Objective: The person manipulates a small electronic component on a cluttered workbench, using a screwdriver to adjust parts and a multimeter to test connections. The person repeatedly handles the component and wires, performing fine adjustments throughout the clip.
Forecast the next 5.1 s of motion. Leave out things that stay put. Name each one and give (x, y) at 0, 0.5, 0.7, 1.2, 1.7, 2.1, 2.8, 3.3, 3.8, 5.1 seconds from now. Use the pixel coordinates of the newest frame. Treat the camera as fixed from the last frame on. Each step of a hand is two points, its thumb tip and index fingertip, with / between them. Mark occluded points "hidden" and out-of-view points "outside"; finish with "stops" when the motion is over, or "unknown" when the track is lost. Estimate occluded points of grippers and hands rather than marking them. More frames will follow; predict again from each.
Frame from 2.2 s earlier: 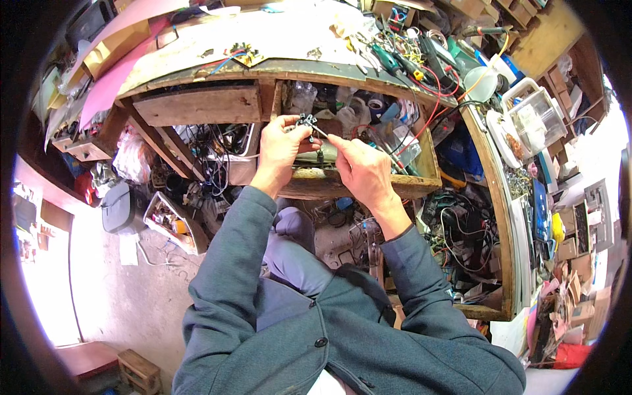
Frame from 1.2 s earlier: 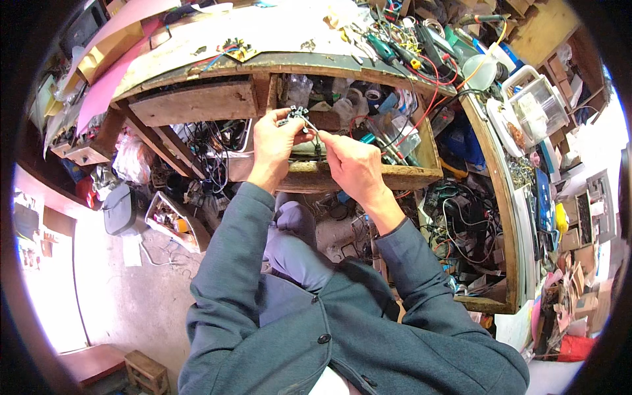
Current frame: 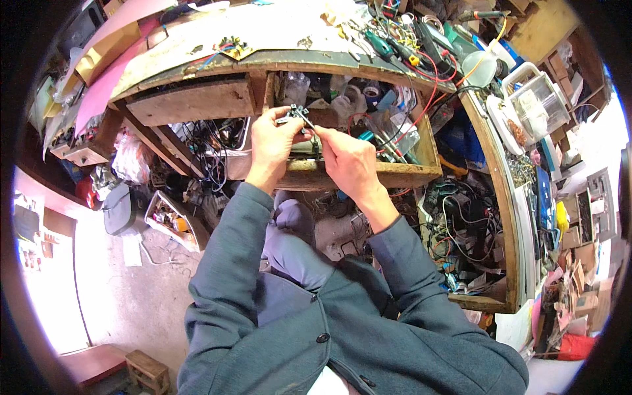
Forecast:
small black electronic component: (297, 113) (296, 115) (297, 115) (295, 114) (299, 114) (300, 115) (305, 119) stops
thin flat metal tool: (311, 124) (319, 126) (317, 128) (314, 129) (318, 129) (318, 126) (320, 130) (313, 128) (312, 126) (323, 131)
right hand: (327, 140)/(320, 128) (336, 147)/(333, 135) (334, 147)/(330, 136) (331, 150)/(324, 137) (333, 148)/(329, 136) (336, 147)/(332, 134) (334, 147)/(330, 133) (331, 149)/(326, 137) (329, 147)/(323, 138) (333, 145)/(332, 134)

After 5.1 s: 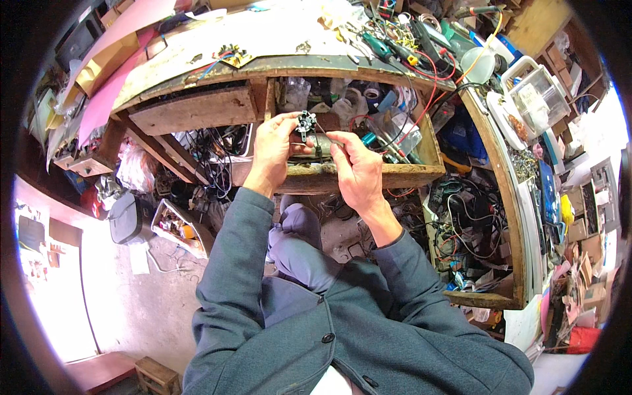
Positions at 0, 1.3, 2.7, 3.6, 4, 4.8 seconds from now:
small black electronic component: (306, 122) (306, 125) (312, 131) (310, 130) (319, 142) (315, 133)
thin flat metal tool: (324, 133) (322, 139) (326, 143) (324, 138) (338, 122) (332, 123)
left hand: (294, 120)/(302, 115) (297, 122)/(301, 115) (301, 124)/(308, 119) (303, 124)/(308, 119) (315, 126)/(318, 123) (314, 137)/(317, 126)

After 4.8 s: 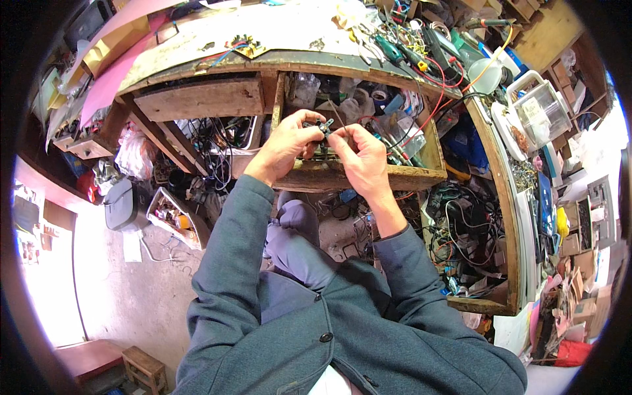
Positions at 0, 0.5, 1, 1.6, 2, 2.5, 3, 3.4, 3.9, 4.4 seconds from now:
thin flat metal tool: (341, 120) (347, 144) (344, 147) (344, 147) (343, 145) stops
left hand: (322, 133)/(325, 123) (327, 139)/(331, 130) (327, 145)/(333, 131) (327, 144)/(332, 129) (326, 143)/(331, 130) (327, 144)/(330, 130) (327, 152)/(330, 132) stops
right hand: (335, 136)/(336, 138) (365, 148)/(363, 145) (358, 148)/(356, 146) (357, 150)/(354, 149) (354, 144)/(350, 141) (343, 145)/(342, 141) (344, 148)/(339, 141) stops

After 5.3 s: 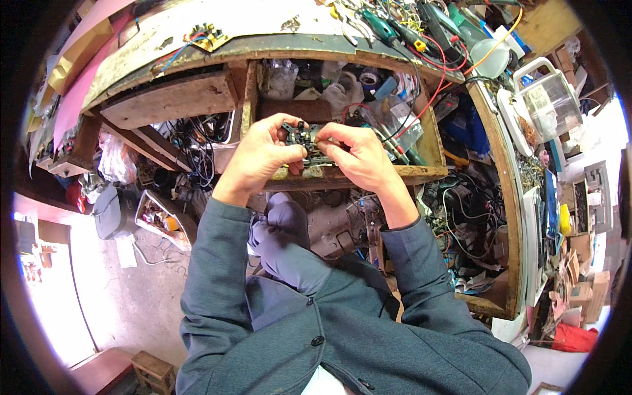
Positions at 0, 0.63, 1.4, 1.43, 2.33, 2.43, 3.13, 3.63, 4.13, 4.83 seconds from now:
small black electronic component: (300, 135) (300, 135) (301, 134) (301, 134) (299, 134) (299, 133) (299, 133) (299, 128) (298, 122) (291, 107)
thin flat metal tool: (324, 141) (324, 141) (326, 139) (326, 139) (322, 139) (323, 139) (320, 139) (323, 135) (324, 120) (292, 125)
left hand: (307, 151)/(309, 129) (305, 151)/(307, 128) (307, 150)/(308, 129) (307, 150)/(307, 129) (306, 150)/(307, 128) (306, 149)/(307, 127) (306, 148)/(305, 124) (309, 146)/(307, 121) (290, 119)/(296, 110) (283, 111)/(284, 97)
right hand: (325, 146)/(321, 140) (324, 145)/(320, 140) (323, 143)/(321, 140) (323, 143)/(321, 140) (321, 143)/(319, 138) (322, 143)/(320, 140) (324, 143)/(322, 137) (325, 136)/(324, 135) (336, 127)/(336, 126) (300, 135)/(299, 131)

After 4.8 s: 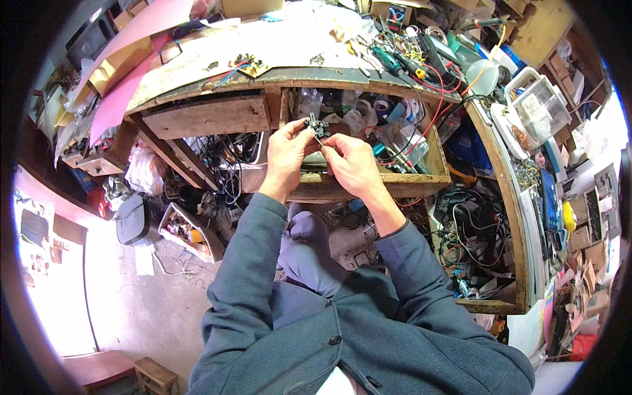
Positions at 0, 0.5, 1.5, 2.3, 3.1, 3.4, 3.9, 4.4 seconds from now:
small black electronic component: (318, 127) (318, 128) (318, 127) (318, 130) (320, 129) (319, 129) (320, 135) (323, 141)
thin flat metal tool: (319, 141) (324, 141) (322, 139) (322, 140) (324, 140) (324, 142) (318, 150) (338, 137)
left hand: (312, 129)/(312, 119) (314, 131)/(310, 123) (314, 133)/(311, 122) (313, 136)/(311, 122) (312, 135)/(313, 123) (314, 134)/(313, 123) (314, 134)/(316, 123) (316, 134)/(322, 131)
right hand: (326, 149)/(325, 147) (329, 148)/(326, 151) (326, 144)/(322, 149) (323, 144)/(321, 150) (327, 147)/(324, 152) (327, 149)/(325, 153) (334, 146)/(330, 150) (347, 141)/(347, 139)

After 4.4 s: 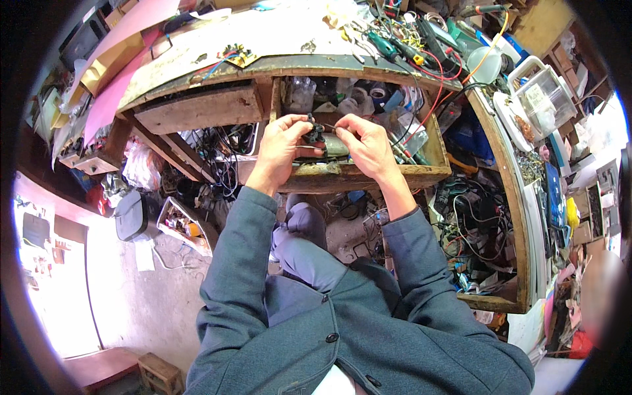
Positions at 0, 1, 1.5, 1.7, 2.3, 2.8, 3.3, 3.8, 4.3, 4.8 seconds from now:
small black electronic component: (315, 131) (317, 140) (317, 143) (317, 143) (318, 143) (320, 143) (322, 137) (325, 136) (313, 122) (307, 117)
thin flat metal tool: (330, 126) (327, 133) (328, 133) (327, 134) (330, 133) (329, 134) (328, 129) (335, 123) (358, 59) hidden
left hand: (308, 125)/(313, 121) (315, 130)/(317, 127) (317, 131)/(317, 128) (318, 132)/(318, 128) (319, 132)/(319, 130) (321, 132)/(321, 129) (317, 128)/(323, 124) (318, 130)/(322, 123) (305, 122)/(302, 112) (301, 124)/(298, 109)
right hand: (340, 131)/(340, 129) (339, 134)/(343, 131) (339, 134)/(341, 130) (340, 135)/(341, 131) (342, 136)/(344, 131) (341, 133)/(344, 131) (331, 133)/(338, 132) (331, 135)/(335, 138) (352, 71)/(355, 70) (335, 53)/(339, 47)

